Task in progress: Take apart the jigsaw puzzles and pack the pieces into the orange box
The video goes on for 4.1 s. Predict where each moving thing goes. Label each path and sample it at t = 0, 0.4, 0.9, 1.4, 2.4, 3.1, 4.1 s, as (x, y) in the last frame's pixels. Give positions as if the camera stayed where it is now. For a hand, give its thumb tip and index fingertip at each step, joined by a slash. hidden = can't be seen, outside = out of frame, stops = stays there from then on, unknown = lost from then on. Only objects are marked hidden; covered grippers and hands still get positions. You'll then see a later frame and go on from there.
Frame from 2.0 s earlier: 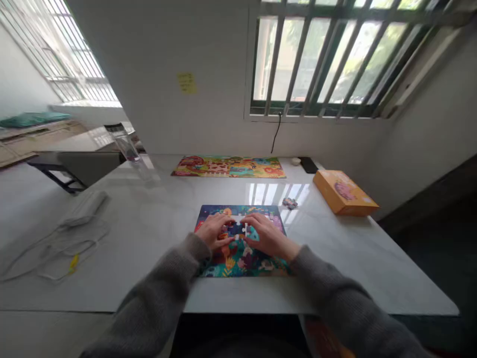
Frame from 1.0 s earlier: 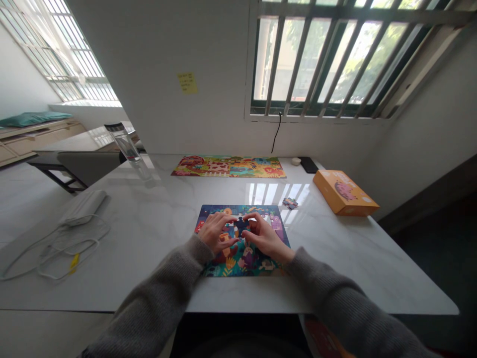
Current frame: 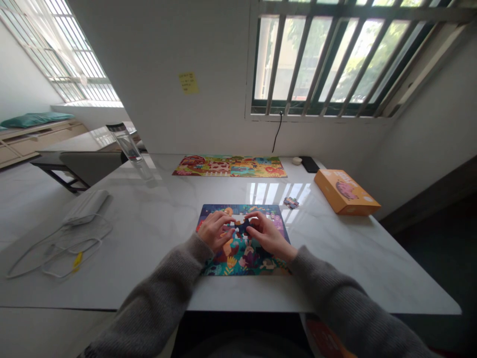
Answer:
dark blue puzzle piece: (241, 228) (242, 227) (240, 227) (244, 223) (229, 221) stops
left hand: (233, 230)/(236, 222) (234, 234)/(235, 220) (232, 232)/(234, 219) (216, 224)/(224, 222) (219, 226)/(225, 220) (221, 229)/(228, 221) (221, 229)/(227, 221)
right hand: (247, 228)/(246, 221) (250, 223)/(248, 219) (247, 235)/(240, 223) (246, 231)/(239, 224) (234, 224)/(230, 221) (242, 224)/(237, 221) (293, 205)/(295, 201)

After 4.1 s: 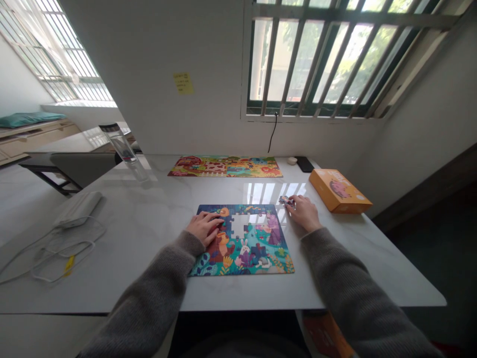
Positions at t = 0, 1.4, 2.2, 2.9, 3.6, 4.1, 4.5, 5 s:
orange and dark green puzzle piece: (288, 201) (243, 216) (244, 224) (243, 222) (243, 220) (247, 221) (239, 217) (238, 216)
left hand: (217, 229)/(223, 222) (237, 213)/(236, 207) (242, 223)/(233, 220) (235, 229)/(241, 221) (236, 230)/(238, 225) (226, 224)/(231, 217) (223, 226)/(231, 220) (228, 227)/(238, 220)
right hand: (288, 204)/(290, 201) (246, 225)/(241, 210) (247, 228)/(241, 218) (247, 230)/(243, 216) (247, 229)/(243, 215) (248, 227)/(245, 221) (243, 223)/(240, 218) (241, 225)/(238, 220)

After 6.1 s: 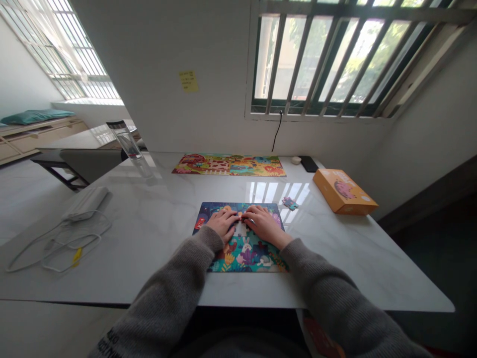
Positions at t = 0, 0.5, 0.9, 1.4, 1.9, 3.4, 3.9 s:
teal puzzle piece: (289, 203) (291, 204) (293, 204) (273, 206) (248, 221) (252, 225) (249, 222)
left hand: (233, 228)/(239, 219) (234, 228)/(241, 221) (233, 227)/(241, 220) (235, 226)/(242, 214) (242, 230)/(244, 215) (243, 232)/(249, 217) (239, 223)/(242, 216)
right hand: (245, 221)/(242, 219) (274, 208)/(269, 202) (291, 209)/(291, 202) (277, 213)/(274, 202) (255, 230)/(246, 217) (257, 220)/(254, 216) (254, 224)/(249, 210)

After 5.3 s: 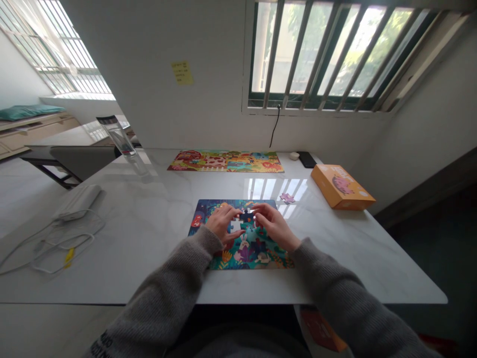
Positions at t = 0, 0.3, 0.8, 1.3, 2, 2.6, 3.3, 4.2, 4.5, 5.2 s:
pink-purple puzzle piece: (287, 199) (287, 199) (287, 199) (287, 199) (287, 199) (287, 199) (288, 198) (269, 201) (244, 213) (246, 219)
left hand: (243, 230)/(242, 215) (243, 228)/(242, 212) (235, 223)/(241, 214) (236, 227)/(241, 218) (243, 231)/(248, 220) (244, 232)/(249, 219) (239, 225)/(244, 218) (236, 220)/(239, 212) (243, 228)/(241, 211) (242, 226)/(244, 213)
right hand: (256, 214)/(252, 211) (255, 223)/(249, 214) (256, 221)/(253, 215) (254, 218)/(249, 214) (255, 218)/(249, 216) (260, 223)/(250, 220) (288, 201)/(293, 195) (272, 199)/(270, 191) (248, 214)/(248, 211) (249, 216)/(247, 207)

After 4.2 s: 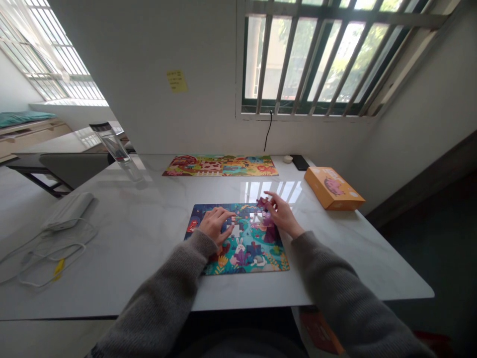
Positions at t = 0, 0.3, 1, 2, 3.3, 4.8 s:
pink-purple puzzle piece: (264, 204) (239, 217) (241, 222) (241, 218) (267, 218) (257, 217)
left hand: (232, 224)/(235, 216) (239, 232)/(237, 215) (238, 230)/(240, 217) (233, 225)/(234, 219) (247, 222)/(250, 223) (248, 229)/(257, 223)
right hand: (267, 202)/(265, 194) (244, 217)/(243, 214) (244, 220)/(243, 211) (250, 226)/(244, 214) (273, 223)/(271, 222) (262, 222)/(258, 220)

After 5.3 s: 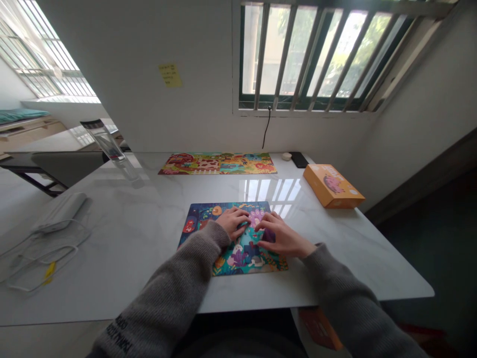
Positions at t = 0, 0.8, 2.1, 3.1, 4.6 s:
navy and teal puzzle piece: (251, 250) (255, 241) (258, 223) (238, 225) (243, 222)
left hand: (246, 227)/(251, 224) (248, 227)/(248, 227) (251, 230)/(252, 216) (230, 232)/(231, 220) (238, 232)/(237, 218)
right hand: (259, 242)/(256, 233) (258, 252)/(261, 239) (266, 218)/(267, 214) (269, 219)/(262, 215) (255, 232)/(250, 221)

